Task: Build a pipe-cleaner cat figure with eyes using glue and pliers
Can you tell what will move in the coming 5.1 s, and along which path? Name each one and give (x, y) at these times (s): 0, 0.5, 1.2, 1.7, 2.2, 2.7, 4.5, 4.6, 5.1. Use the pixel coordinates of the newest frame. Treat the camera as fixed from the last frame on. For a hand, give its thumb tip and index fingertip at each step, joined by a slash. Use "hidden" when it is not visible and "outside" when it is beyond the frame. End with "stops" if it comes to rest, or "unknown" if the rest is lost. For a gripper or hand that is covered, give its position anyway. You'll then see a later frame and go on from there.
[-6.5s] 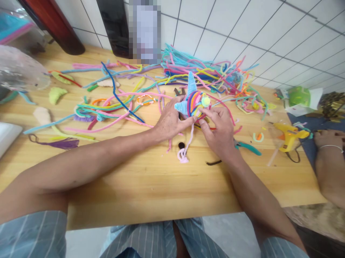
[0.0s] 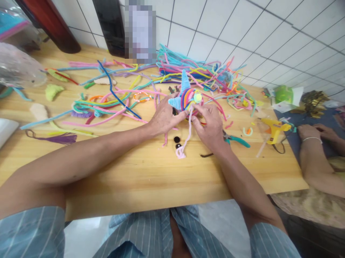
teal-handled pliers: (232, 138) (232, 138) (232, 138) (232, 138) (232, 138) (228, 140) hidden (232, 139) (232, 154)
left hand: (190, 111)/(185, 103) (185, 107)/(167, 121) (190, 122)/(189, 129) (194, 125)/(189, 130) (190, 125)/(188, 131) (192, 125)/(187, 132) stops
right hand: (193, 116)/(190, 105) (193, 116)/(190, 104) (199, 116)/(197, 102) unknown

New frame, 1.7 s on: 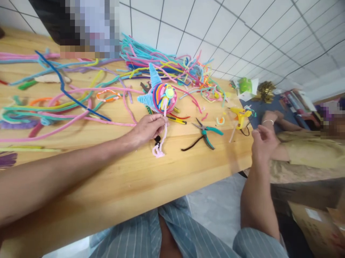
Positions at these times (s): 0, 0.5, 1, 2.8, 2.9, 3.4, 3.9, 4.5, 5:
teal-handled pliers: (205, 132) (205, 132) (200, 131) hidden (201, 131) (204, 145) (121, 121) hidden hidden

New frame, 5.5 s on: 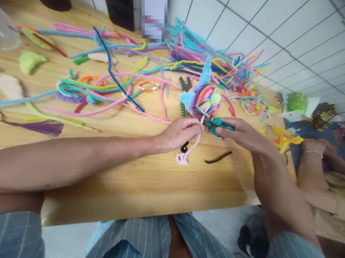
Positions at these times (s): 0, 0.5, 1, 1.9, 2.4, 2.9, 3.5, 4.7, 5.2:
multicolored pipe-cleaner cat figure: (204, 98) (204, 98) (204, 98) (204, 98) (204, 98) (204, 98) (204, 98) (207, 101) (210, 111)
pale pink pipe cleaner with curled end: (188, 153) (188, 153) (187, 153) (189, 154) (188, 152) (188, 159) (192, 167) stops
teal-handled pliers: (213, 123) (212, 122) (211, 121) (211, 121) (214, 120) (211, 128) (258, 156) hidden (253, 160)
left hand: (205, 128)/(197, 136) (204, 128)/(196, 136) (204, 128)/(195, 136) (203, 128)/(195, 136) (198, 123)/(194, 130) (205, 137)/(198, 142) (204, 134)/(191, 141) (197, 122)/(190, 123) (207, 116)/(198, 95)
right hand: (211, 131)/(214, 134) (210, 132)/(213, 133) (209, 131)/(210, 131) (207, 128)/(212, 133) (209, 127)/(217, 133) (209, 135)/(210, 137) (261, 160)/(252, 162) (197, 118)/(211, 90) (196, 128)/(219, 98)

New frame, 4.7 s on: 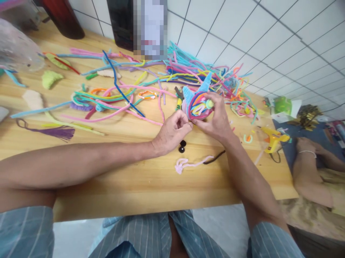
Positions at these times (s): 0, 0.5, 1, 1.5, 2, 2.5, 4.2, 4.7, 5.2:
multicolored pipe-cleaner cat figure: (198, 105) (201, 113) (200, 115) (200, 116) stops
yellow hot glue gun: (275, 138) (275, 138) (275, 138) (275, 138) (275, 138) (275, 138) (277, 138) (296, 128) (247, 151)
left hand: (191, 124)/(185, 124) (199, 118)/(191, 101) (200, 121)/(195, 104) (201, 125)/(196, 104) (201, 125)/(196, 104) (202, 129)/(195, 105) (203, 140)/(199, 107) (204, 134)/(195, 104) (203, 138)/(198, 104)
right hand: (191, 121)/(202, 96) (190, 129)/(208, 103) unknown

